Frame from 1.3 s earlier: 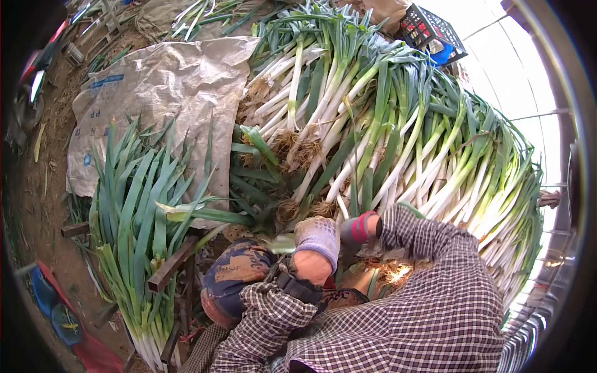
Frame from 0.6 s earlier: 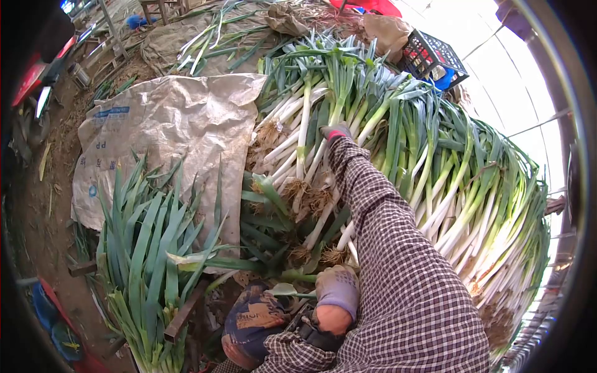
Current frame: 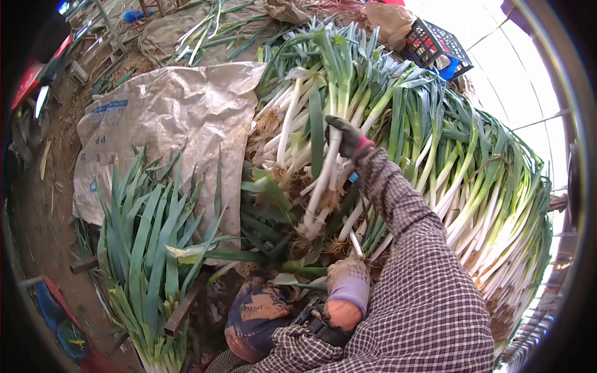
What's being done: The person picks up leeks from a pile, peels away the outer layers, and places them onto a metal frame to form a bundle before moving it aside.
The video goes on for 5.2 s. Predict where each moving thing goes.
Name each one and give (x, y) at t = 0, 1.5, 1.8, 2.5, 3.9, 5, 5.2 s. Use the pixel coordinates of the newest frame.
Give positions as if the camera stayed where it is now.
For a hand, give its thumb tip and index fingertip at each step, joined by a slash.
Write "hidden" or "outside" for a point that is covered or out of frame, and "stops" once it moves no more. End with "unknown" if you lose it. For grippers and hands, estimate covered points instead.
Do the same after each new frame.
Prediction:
bunch of leeks: (334, 138) (345, 218) (332, 228) (289, 233) (318, 332) hidden hidden
left hand: (356, 270)/(351, 269) (353, 259)/(313, 226) (354, 252)/(343, 232) (316, 264)/(316, 233) (318, 305)/(329, 299) outside outside
right hand: (329, 117)/(325, 120) (332, 185)/(331, 188) (332, 177)/(317, 181) (285, 146)/(282, 144) (344, 293)/(309, 286) unknown

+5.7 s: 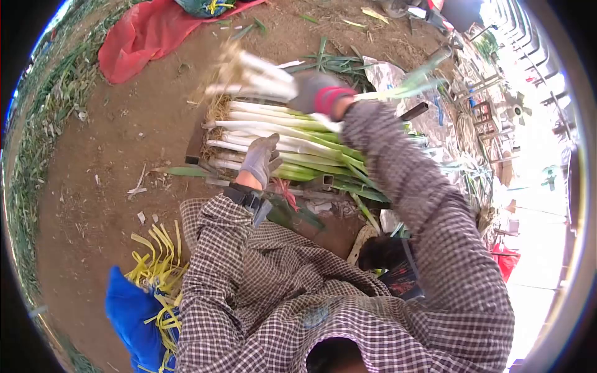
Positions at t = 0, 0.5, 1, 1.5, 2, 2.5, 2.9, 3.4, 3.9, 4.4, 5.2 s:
bunch of leeks: (312, 95) (308, 130) (313, 137) (331, 136) (307, 139) stops
thick white-stemmed leek: hidden hidden (326, 144) (326, 144) (326, 144) (337, 149) (331, 149) (323, 146) (432, 73) (339, 103) (322, 101)
left hand: (273, 135)/(272, 139) (300, 119)/(291, 106) (294, 135)/(298, 118) (294, 136)/(298, 117) (297, 143)/(299, 126) (294, 141)/(304, 126) (276, 132)/(287, 124) (272, 123)/(281, 117) (317, 139)/(310, 111) (309, 118)/(307, 108) (264, 103)/(259, 98)
right hand: (289, 104)/(298, 91) (330, 141)/(322, 131) (317, 118)/(307, 111) (384, 133)/(378, 117) (362, 160)/(358, 148) (360, 163)/(362, 150) (390, 178)/(393, 154) (361, 170)/(365, 156) (478, 141)/(472, 116) (384, 119)/(378, 106) (359, 119)/(352, 108)

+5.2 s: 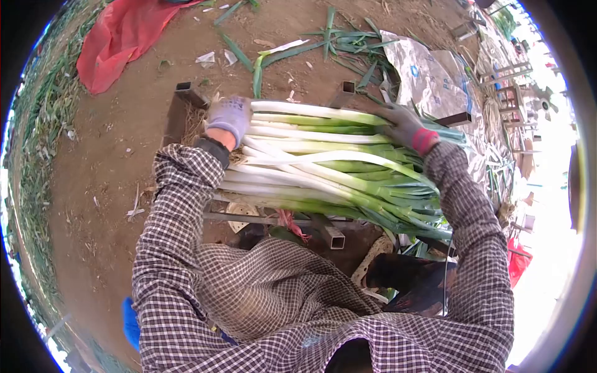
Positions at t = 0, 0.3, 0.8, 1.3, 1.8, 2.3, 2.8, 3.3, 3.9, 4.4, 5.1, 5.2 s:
thick white-stemmed leek: (331, 113) (318, 119) (318, 119) (331, 119) (331, 119) (331, 119) (331, 119) (331, 119) (331, 119) (331, 119) hidden hidden
left hand: (253, 116)/(247, 107) (233, 110)/(233, 108) (233, 110)/(233, 105) (269, 178)/(272, 139) (294, 176)/(299, 154) (276, 171)/(283, 154) (263, 165)/(271, 147) (269, 179)/(277, 141) (283, 172)/(282, 133) (268, 136)/(268, 122) (274, 145)/(266, 128) (272, 138)/(262, 123)
right hand: (381, 131)/(372, 116) (371, 129)/(359, 114) (372, 137)/(366, 120) (394, 148)/(388, 130) (361, 159)/(358, 142) (351, 156)/(348, 142) (376, 150)/(373, 138) (392, 112)/(384, 104) (368, 154)/(365, 140) (366, 140)/(366, 128) (313, 148)/(307, 131) (318, 137)/(315, 131)

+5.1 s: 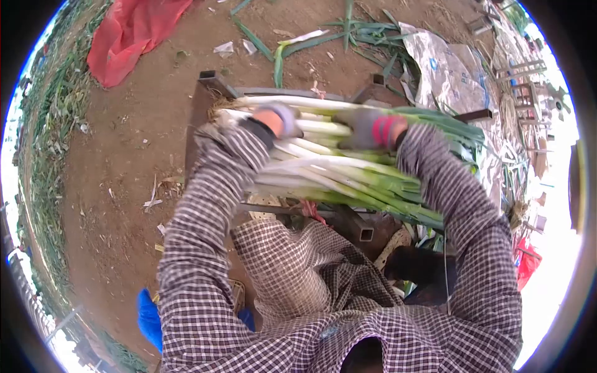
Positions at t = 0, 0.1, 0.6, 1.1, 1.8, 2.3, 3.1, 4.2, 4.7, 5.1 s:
long curved leek: hidden hidden hidden hidden hidden hidden (485, 306) (488, 299) (498, 275) (494, 264)
left hand: (304, 136)/(294, 118) (303, 130)/(289, 114) (308, 162)/(293, 114) (295, 159)/(314, 129) (332, 172)/(338, 121) (344, 159)/(347, 114) (486, 224)/(477, 223) (481, 232)/(472, 229) (482, 238)/(476, 236) (477, 235)/(474, 233)
right hand: (344, 140)/(337, 122) (348, 129)/(343, 122) (307, 117)/(302, 103) (403, 184)/(399, 153) (403, 161)/(403, 143) (501, 306)/(512, 291) (467, 299)/(465, 297) (475, 294)/(474, 291) (490, 257)/(490, 253) (482, 243)/(484, 233)

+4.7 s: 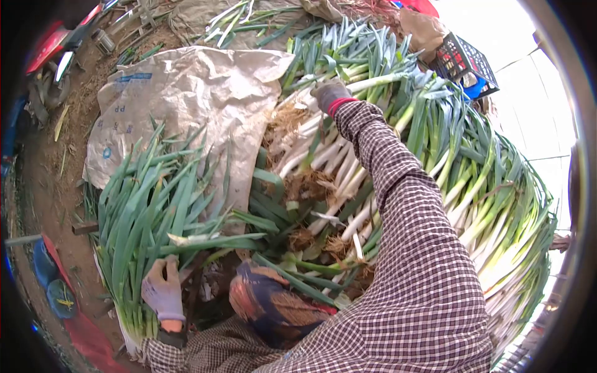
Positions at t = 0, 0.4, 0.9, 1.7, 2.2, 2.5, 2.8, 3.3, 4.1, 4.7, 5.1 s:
long curved leek: (359, 86) (343, 84) (361, 105) (388, 246) (356, 294) (312, 292) (290, 291) (317, 287) (361, 289) (366, 233) (383, 167)
pair of leeks: hidden (328, 84) (341, 99) (345, 224) (343, 279) stops
left hand: (171, 260)/(171, 268) (171, 263)/(169, 267) (169, 261)/(168, 266) (218, 301)/(205, 287) (305, 321)/(296, 305) (234, 346)/(227, 330) (201, 324)/(196, 311) (237, 302)/(226, 289) (266, 327)/(249, 323) (247, 268)/(234, 242) (223, 322)/(225, 311)
right hand: (322, 100)/(318, 96) (301, 107)/(290, 100) (329, 129)/(325, 127) (355, 282)/(343, 280) (333, 284)/(310, 282) (339, 220)/(332, 203) (344, 213)/(340, 204) (367, 222)/(369, 215) (403, 210)/(405, 197) (404, 203)/(405, 187) (415, 167)/(411, 156)

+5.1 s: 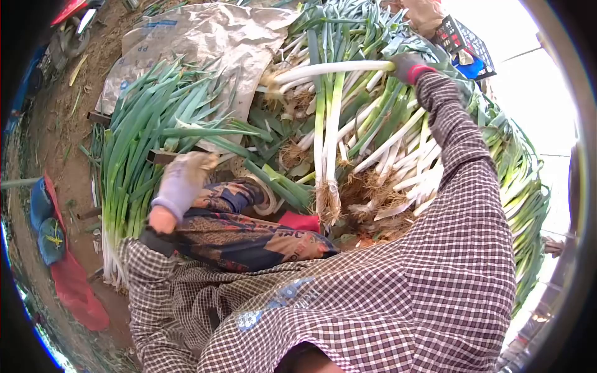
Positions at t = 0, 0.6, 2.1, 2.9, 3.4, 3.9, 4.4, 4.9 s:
long curved leek: (359, 65) (363, 104) (129, 143) (101, 259) (85, 258) (105, 227) (108, 230) (94, 215)
slender leek: (396, 137) (326, 135) (132, 162) (115, 235) (143, 227) stops
left hand: (206, 168)/(211, 157) (245, 183)/(245, 173) (90, 145)/(98, 137) (101, 265)/(104, 253) (96, 245)/(88, 238) (118, 240)/(113, 234) (117, 231)/(116, 230) (116, 249)/(112, 244)
right hand: (389, 73)/(385, 67) (346, 120)/(332, 115) (208, 150)/(217, 153) (114, 214)/(107, 198) (103, 205)/(92, 202) (128, 152)/(117, 143) (132, 154)/(118, 143) (96, 183)/(85, 175)

